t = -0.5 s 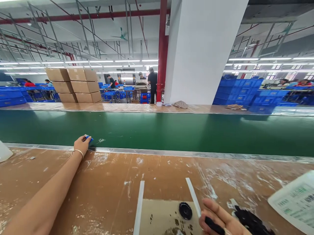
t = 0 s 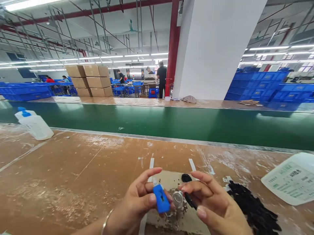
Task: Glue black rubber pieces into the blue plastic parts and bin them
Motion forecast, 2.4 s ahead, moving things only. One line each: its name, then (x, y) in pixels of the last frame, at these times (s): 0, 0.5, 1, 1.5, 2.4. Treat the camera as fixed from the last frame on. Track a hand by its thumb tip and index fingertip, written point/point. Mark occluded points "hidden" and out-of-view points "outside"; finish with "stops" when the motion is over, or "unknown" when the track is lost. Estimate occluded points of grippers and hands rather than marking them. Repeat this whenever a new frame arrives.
blue plastic part: (161, 198) (158, 210) (157, 213) (159, 215) (154, 213)
black rubber piece: (190, 201) (176, 207) (163, 211) (163, 211) hidden
left hand: (155, 196)/(159, 169) (156, 211)/(162, 181) (156, 211)/(163, 185) (159, 213)/(164, 192) (159, 229)/(160, 184)

